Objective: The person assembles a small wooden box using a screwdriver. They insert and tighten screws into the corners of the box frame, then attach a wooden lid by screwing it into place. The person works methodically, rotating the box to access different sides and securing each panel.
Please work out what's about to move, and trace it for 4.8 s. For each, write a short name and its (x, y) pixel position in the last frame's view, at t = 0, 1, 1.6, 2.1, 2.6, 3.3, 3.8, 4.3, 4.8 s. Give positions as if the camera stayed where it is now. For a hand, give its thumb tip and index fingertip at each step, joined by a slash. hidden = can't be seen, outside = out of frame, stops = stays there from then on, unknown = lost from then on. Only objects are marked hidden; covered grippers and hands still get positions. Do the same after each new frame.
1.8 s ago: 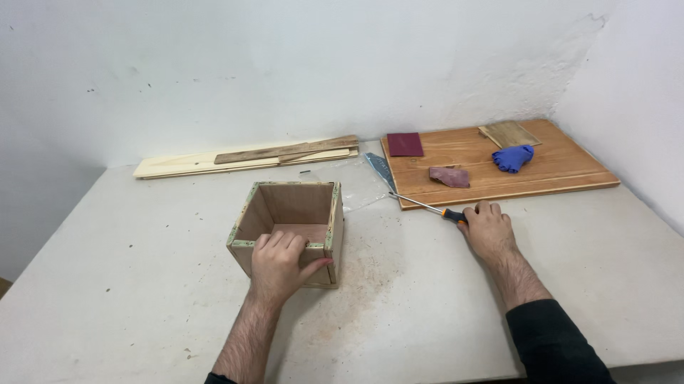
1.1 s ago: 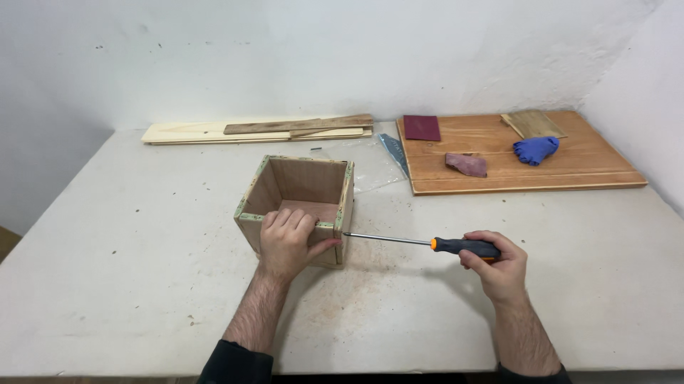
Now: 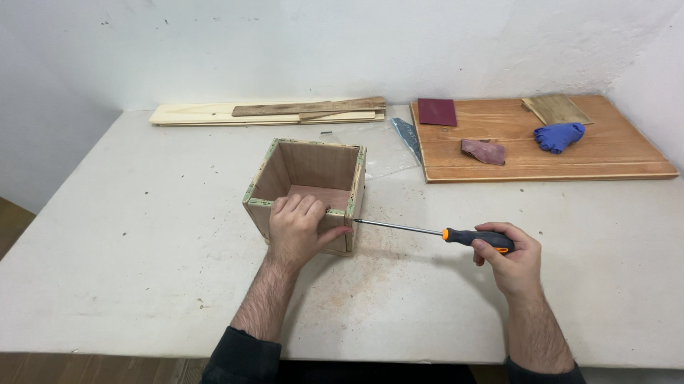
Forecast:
right hand: (475, 243)/(480, 230) (489, 236)/(477, 240) (491, 247)/(493, 224) (501, 223)/(484, 230) (518, 213)/(494, 204) (510, 244)/(498, 214) (491, 253)/(498, 225) (476, 256)/(471, 243) (476, 248)/(479, 232)

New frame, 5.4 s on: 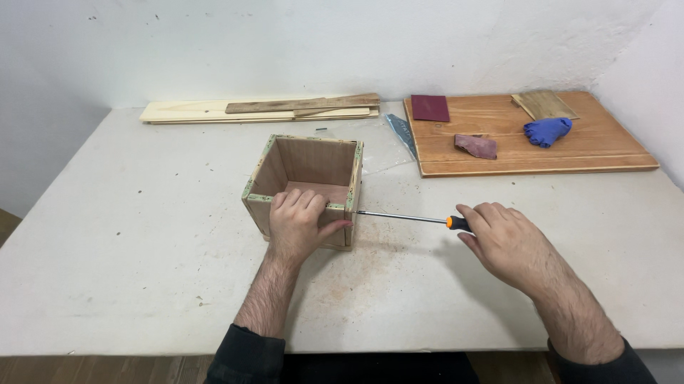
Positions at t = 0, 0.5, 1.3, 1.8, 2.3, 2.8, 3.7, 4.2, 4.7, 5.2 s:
black and orange screwdriver: (449, 222) (447, 222) (451, 220) (453, 223) (453, 225) (455, 221) (455, 237) (429, 268) stops
right hand: (462, 237)/(462, 208) (464, 234)/(463, 216) (471, 227)/(469, 211) (483, 219)/(476, 221) (488, 222)/(476, 223) (472, 218)/(474, 220) (463, 246)/(464, 228) (434, 275)/(438, 263) (419, 262)/(422, 238) (360, 212)/(359, 214)

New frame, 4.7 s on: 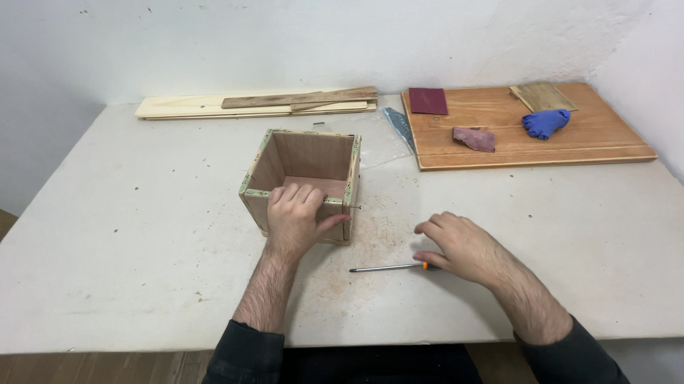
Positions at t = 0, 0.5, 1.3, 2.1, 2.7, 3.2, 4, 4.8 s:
small wooden box: (301, 183) (301, 183) (301, 183) (300, 187) (290, 218) (293, 211) (291, 213) (285, 196)
black and orange screwdriver: (424, 265) (424, 265) (424, 265) (426, 270) (429, 231) (375, 189) (401, 218) (441, 241)
small metal screw: (355, 207) (354, 207) (447, 178) (440, 174) stops
left hand: (345, 218)/(321, 200) (344, 219)/(322, 199) (343, 219)/(320, 200) (336, 236)/(318, 210) (303, 266)/(309, 272) (329, 255)/(306, 177) (298, 204)/(305, 196) (288, 191)/(299, 184)
right hand: (417, 257)/(419, 233) (357, 208)/(357, 209) (443, 181)/(450, 175) (446, 280)/(442, 262) (409, 250)/(428, 253) (351, 195)/(362, 200) (374, 221)/(380, 229) (464, 257)/(454, 239)

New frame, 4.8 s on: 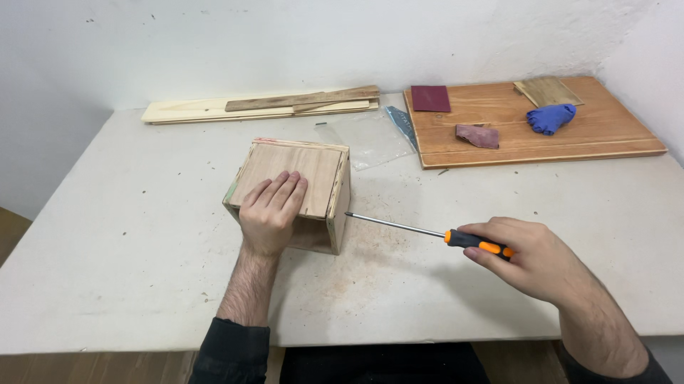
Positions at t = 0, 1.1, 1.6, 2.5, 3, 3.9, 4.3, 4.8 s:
black and orange screwdriver: (447, 237) (435, 234) (435, 227) (436, 225) (438, 224) (439, 231) (439, 229) (459, 232)
left hand: (293, 189)/(304, 182) (292, 198)/(305, 180) (293, 196)/(305, 179) (293, 198)/(306, 179) (294, 191)/(305, 179) (335, 218)/(331, 201) (335, 212)/(338, 212) (337, 214)/(337, 218)
right hand: (470, 253)/(460, 235) (458, 229)/(478, 259) (455, 236)/(459, 223) (468, 236)/(462, 220) (464, 228)/(463, 220) (465, 232)/(464, 230) (457, 239)/(463, 228) (491, 225)/(481, 225)

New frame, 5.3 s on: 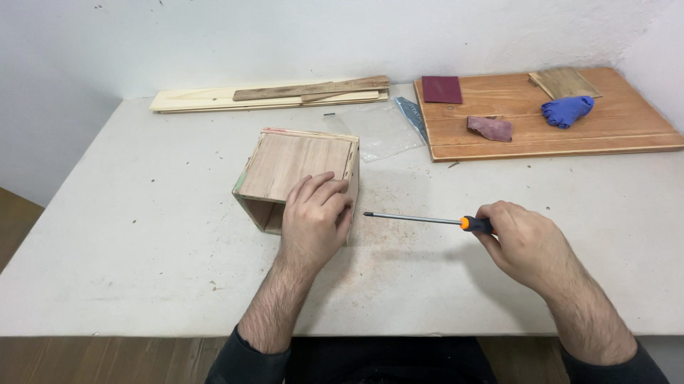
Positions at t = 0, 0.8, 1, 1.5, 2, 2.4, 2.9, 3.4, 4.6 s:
black and orange screwdriver: (464, 223) (464, 231) (447, 225) (429, 216) (451, 159) (440, 143) (437, 229) (436, 224) (437, 219)
small metal screw: hidden hidden hidden (400, 219) (413, 200) (423, 185) (435, 168) stops
left hand: (346, 204)/(347, 205) (364, 208)/(365, 207) (399, 221)/(400, 224) (401, 226)/(393, 225) (352, 225)/(336, 239) (347, 222)/(337, 225) (343, 230)/(323, 242) stops
right hand: (479, 228)/(484, 221) (456, 237)/(462, 223) (421, 240)/(423, 224) (410, 226)/(412, 219) (452, 172)/(456, 167) (439, 167)/(442, 150) (459, 241)/(446, 235) (458, 235)/(445, 228) (454, 234)/(464, 217)

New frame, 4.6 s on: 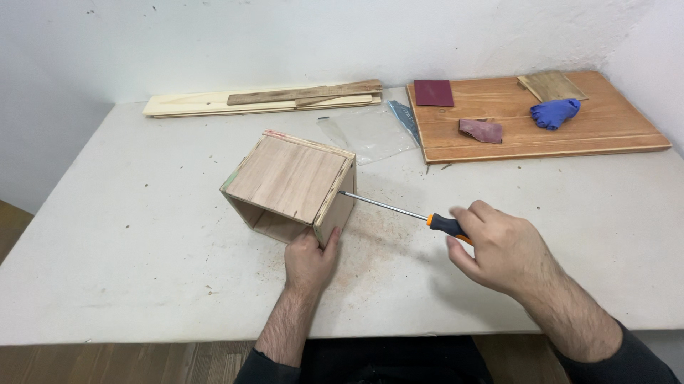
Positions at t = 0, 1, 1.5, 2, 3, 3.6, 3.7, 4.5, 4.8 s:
right hand: (446, 235)/(456, 218) (458, 234)/(457, 219) (450, 237)/(456, 219) (449, 237)/(458, 217) (459, 227)/(469, 224) (481, 221)/(468, 228) (451, 228)/(462, 222) (453, 224)/(462, 223) (458, 219)/(462, 224)

